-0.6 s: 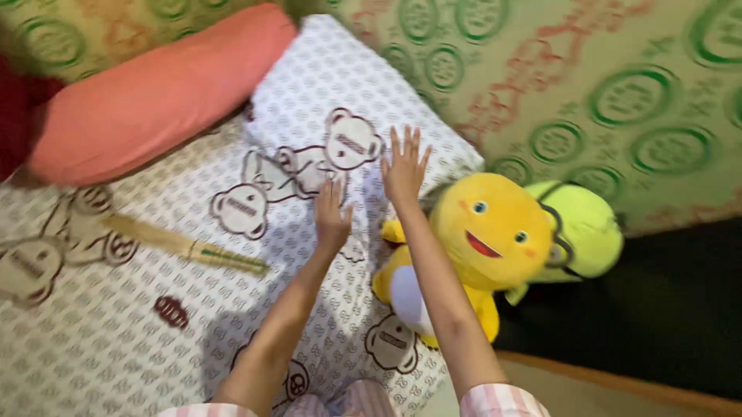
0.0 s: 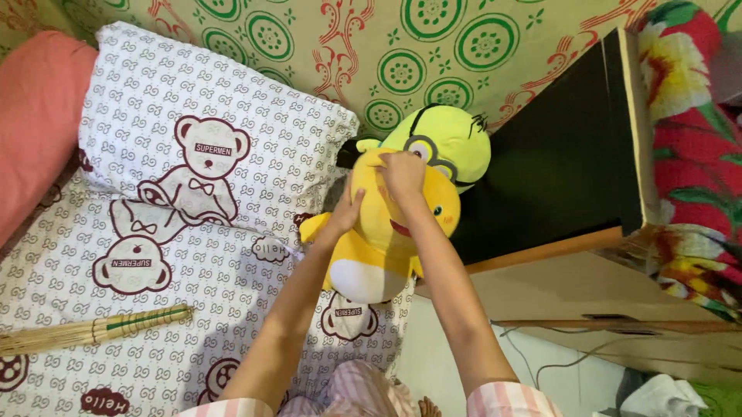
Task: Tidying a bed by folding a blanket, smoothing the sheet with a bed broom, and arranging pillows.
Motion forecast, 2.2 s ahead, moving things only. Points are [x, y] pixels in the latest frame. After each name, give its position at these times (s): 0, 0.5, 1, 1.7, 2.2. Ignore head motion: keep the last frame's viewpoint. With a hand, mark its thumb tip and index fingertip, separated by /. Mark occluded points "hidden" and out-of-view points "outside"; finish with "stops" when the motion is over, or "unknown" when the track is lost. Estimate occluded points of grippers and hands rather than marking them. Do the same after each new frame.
yellow plush toy: [383, 227] [414, 231] [370, 237] stops
left hand: [362, 185]/[347, 166] [363, 202]/[349, 181] [257, 184]/[228, 186] [235, 190]/[206, 227] [234, 183]/[219, 203]
right hand: [378, 168]/[384, 156] [397, 166]/[412, 149] [286, 112]/[291, 87] [250, 128]/[250, 94] [257, 130]/[253, 92]

